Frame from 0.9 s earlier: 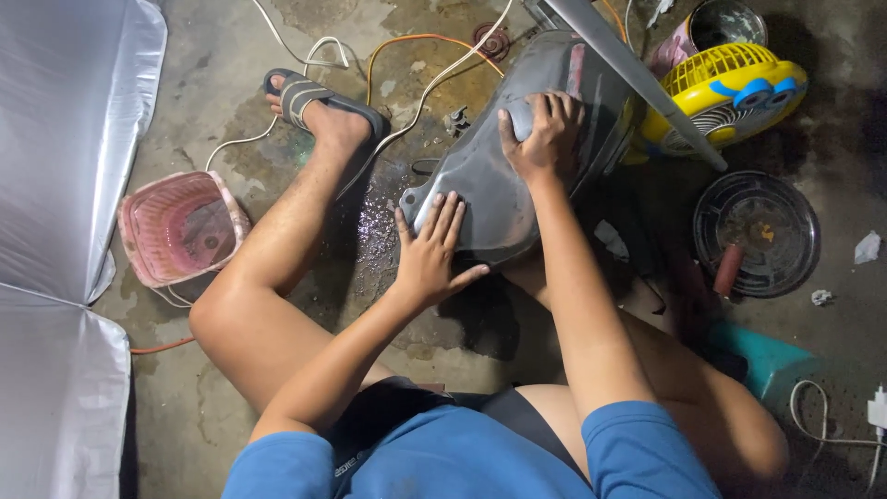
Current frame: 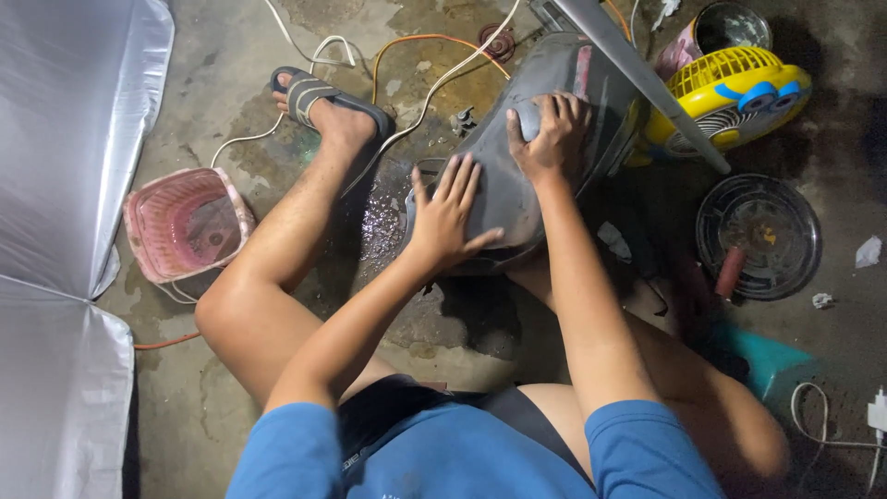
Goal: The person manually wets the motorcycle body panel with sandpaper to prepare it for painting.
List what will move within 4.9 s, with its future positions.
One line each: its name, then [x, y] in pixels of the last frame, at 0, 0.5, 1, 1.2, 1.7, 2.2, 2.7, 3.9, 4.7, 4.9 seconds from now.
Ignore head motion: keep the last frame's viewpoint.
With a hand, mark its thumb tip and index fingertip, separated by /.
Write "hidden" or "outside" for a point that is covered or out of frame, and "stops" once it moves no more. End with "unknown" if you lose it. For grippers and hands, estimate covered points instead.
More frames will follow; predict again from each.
small piece of gray sandpaper: [455, 186] [455, 175] [432, 228] [439, 211] [432, 218] [444, 231] [439, 246] [452, 189] stops
left hand: [501, 238]/[473, 168] [502, 222]/[472, 157] [480, 276]/[455, 208] [486, 259]/[456, 193] [479, 260]/[451, 195] [489, 282]/[466, 212] [480, 296]/[463, 225] [502, 234]/[467, 170] [500, 242]/[470, 177] [500, 243]/[469, 177]

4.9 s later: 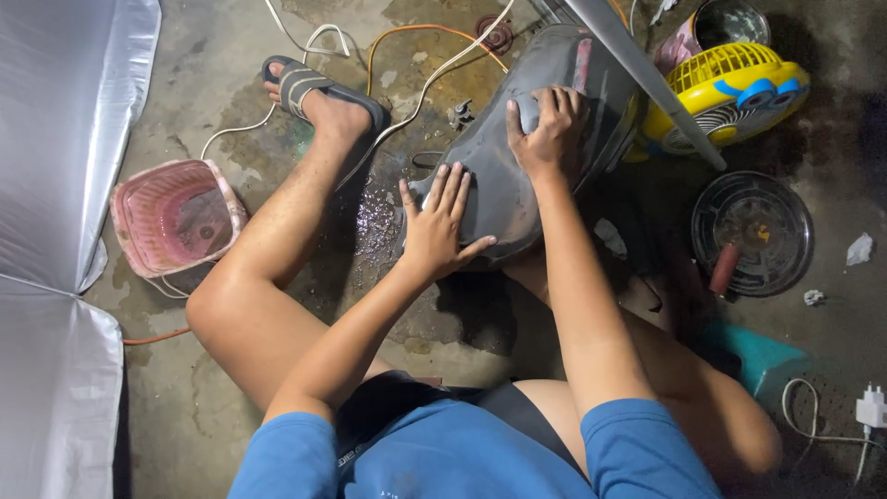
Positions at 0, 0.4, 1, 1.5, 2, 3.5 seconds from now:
small piece of gray sandpaper: [446, 193] [445, 213] [448, 199] [449, 202] [448, 228] [452, 191]
left hand: [495, 242]/[463, 174] [492, 264]/[463, 197] [493, 249]/[467, 184] [494, 253]/[468, 187] [493, 277]/[471, 209] [496, 243]/[474, 174]

